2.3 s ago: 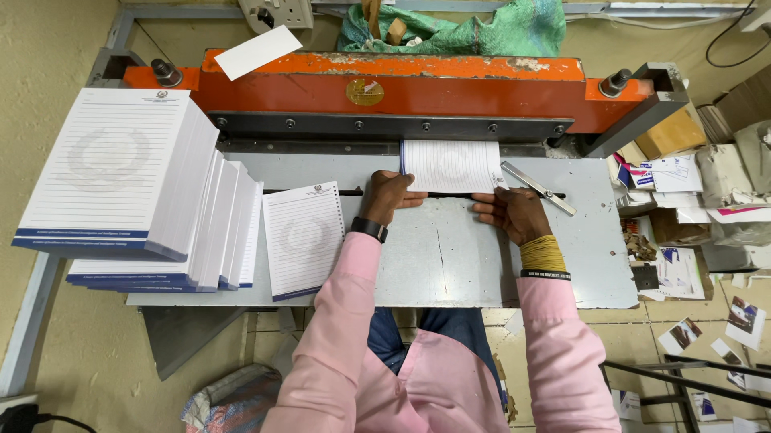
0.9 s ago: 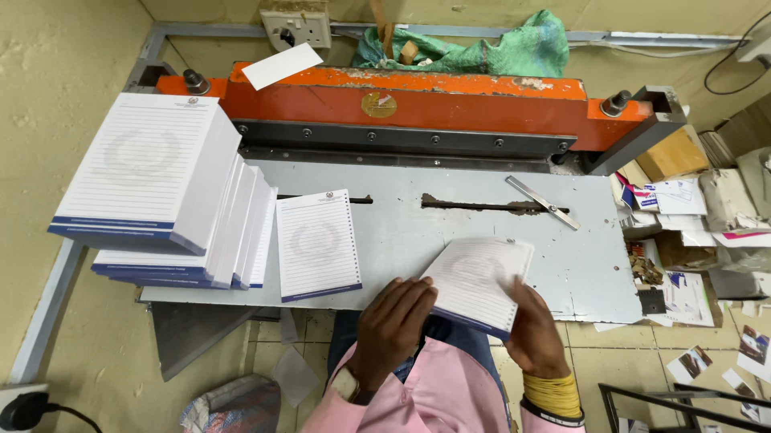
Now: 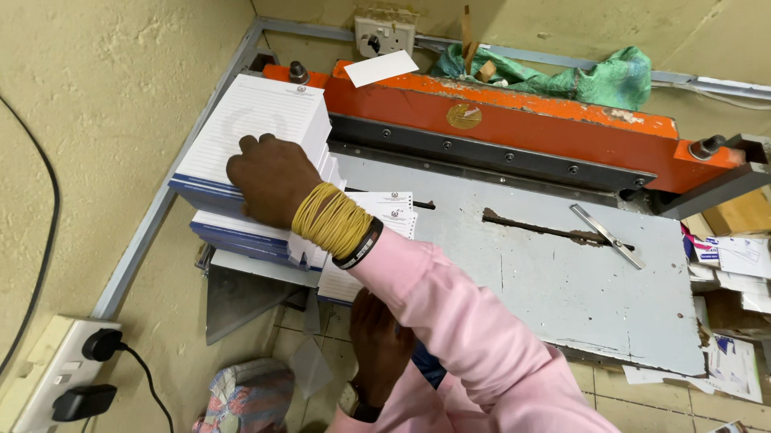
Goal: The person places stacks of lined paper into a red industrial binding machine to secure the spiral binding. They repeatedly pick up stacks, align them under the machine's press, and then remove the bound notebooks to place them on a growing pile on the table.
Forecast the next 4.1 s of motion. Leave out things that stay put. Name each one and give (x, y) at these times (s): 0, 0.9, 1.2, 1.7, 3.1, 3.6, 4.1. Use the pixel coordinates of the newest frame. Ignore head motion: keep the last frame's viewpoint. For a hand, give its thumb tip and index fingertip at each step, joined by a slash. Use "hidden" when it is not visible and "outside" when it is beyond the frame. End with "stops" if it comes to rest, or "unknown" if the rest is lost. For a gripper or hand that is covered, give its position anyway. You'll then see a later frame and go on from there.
stack of lined paper with blue edge: (251, 130) (614, 173) (518, 291) (544, 274) (525, 270) (518, 229) (524, 203)
left hand: (403, 313)/(402, 301) (378, 304)/(376, 288) (479, 298)/(471, 291) (489, 269)/(487, 264) (485, 271)/(484, 267) (471, 243)/(467, 248) (485, 212)/(472, 215)
right hand: (246, 212)/(251, 183) (627, 218)/(609, 211) (482, 333)/(480, 325) (596, 301)/(591, 287) (548, 300)/(548, 303) (547, 250)/(541, 249) (563, 241)/(552, 247)

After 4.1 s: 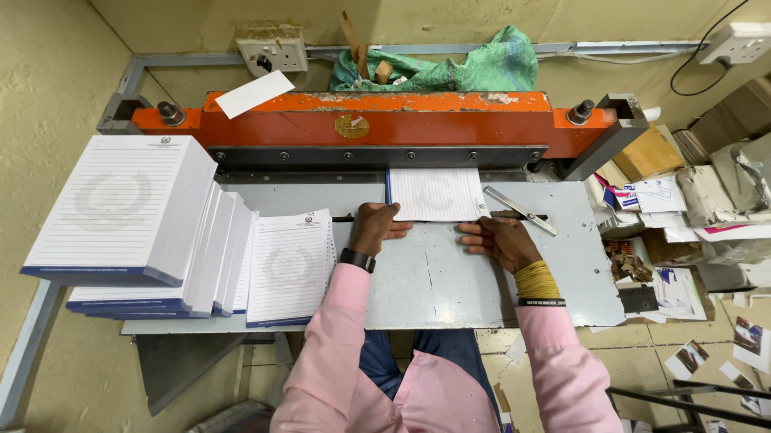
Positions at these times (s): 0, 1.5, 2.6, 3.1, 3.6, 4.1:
stack of lined paper with blue edge: (436, 195) (437, 197) (300, 246) (281, 258) stops
stack of lined paper with blue edge: (108, 202) (108, 202) (108, 202) (108, 202) (115, 192) (99, 186)
left hand: (400, 212)/(393, 216) (401, 213)/(395, 214) (296, 349)/(290, 343) (284, 337)/(237, 328) (281, 345)/(253, 335) (279, 343)/(263, 333)
right hand: (480, 224)/(473, 231) (479, 218)/(471, 224) (323, 266)/(336, 275) (314, 282)/(329, 270) (143, 271)/(145, 237) (124, 229)/(151, 236)

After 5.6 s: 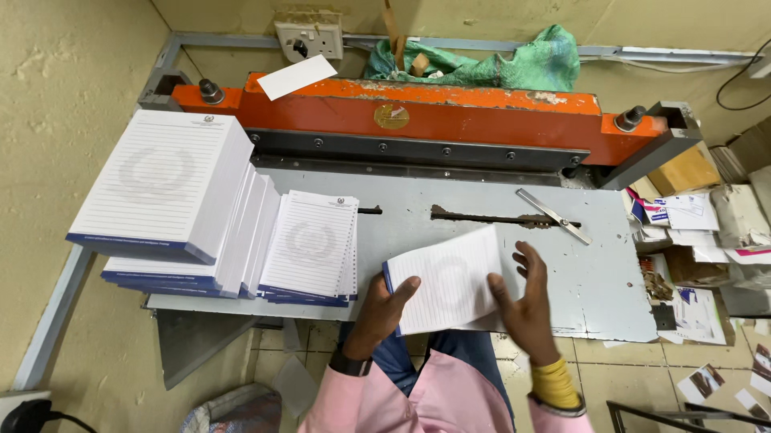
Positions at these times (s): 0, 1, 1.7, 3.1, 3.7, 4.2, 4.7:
stack of lined paper with blue edge: (446, 280) (477, 265) (501, 276) (495, 265) (489, 265) (471, 220) (467, 194)
left hand: (424, 279)/(425, 271) (438, 271)/(436, 270) (477, 267)/(480, 261) (442, 260)/(443, 266) (452, 270)/(449, 272) (428, 244)/(429, 249) (432, 212)/(426, 217)
right hand: (485, 286)/(505, 258) (509, 284)/(508, 284) (545, 280)/(542, 265) (530, 276)/(527, 274) (517, 288)/(515, 285) (506, 234)/(502, 231) (513, 223)/(507, 230)

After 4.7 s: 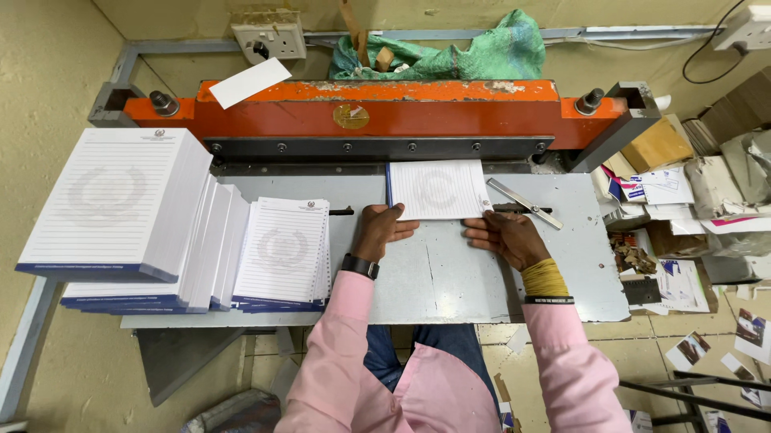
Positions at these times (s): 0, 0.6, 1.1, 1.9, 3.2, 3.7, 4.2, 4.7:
stack of lined paper with blue edge: (437, 190) (435, 187) (438, 187) (434, 195) (365, 291) (421, 265) stops
left hand: (402, 211)/(399, 216) (400, 205)/(396, 208) (404, 205)/(399, 209) (404, 214)/(398, 216) (376, 318)/(376, 345) (398, 312)/(411, 284) (402, 320)/(418, 300) (404, 315)/(419, 298)
right hand: (484, 217)/(479, 224) (481, 212)/(471, 215) (483, 211)/(475, 214) (483, 212)/(477, 218) (474, 291)/(464, 302) (486, 302)/(501, 299) (483, 297)/(495, 278) (484, 252)/(482, 234)

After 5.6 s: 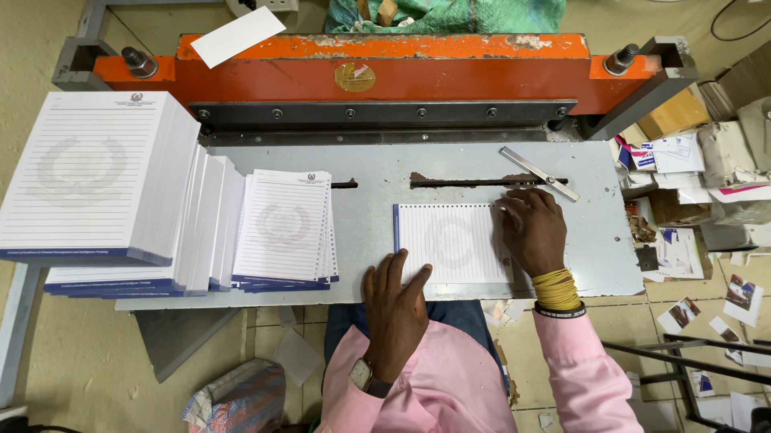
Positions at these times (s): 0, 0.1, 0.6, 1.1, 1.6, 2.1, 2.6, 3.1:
single punched lined sheet: (453, 243) (453, 243) (454, 243) (460, 245) (468, 246) (474, 248) (482, 309) (479, 310)
left hand: (414, 292)/(429, 275) (415, 292)/(429, 275) (415, 293)/(429, 275) (416, 295)/(422, 267) (401, 243)/(407, 232) (445, 262)/(441, 291) (462, 288)/(457, 312) (462, 287)/(436, 325)
right hand: (506, 220)/(502, 209) (510, 221)/(505, 208) (512, 219)/(506, 211) (503, 239)/(507, 247) (533, 249)/(525, 235) (443, 294)/(459, 249) (504, 288)/(505, 274) (501, 290)/(505, 275)

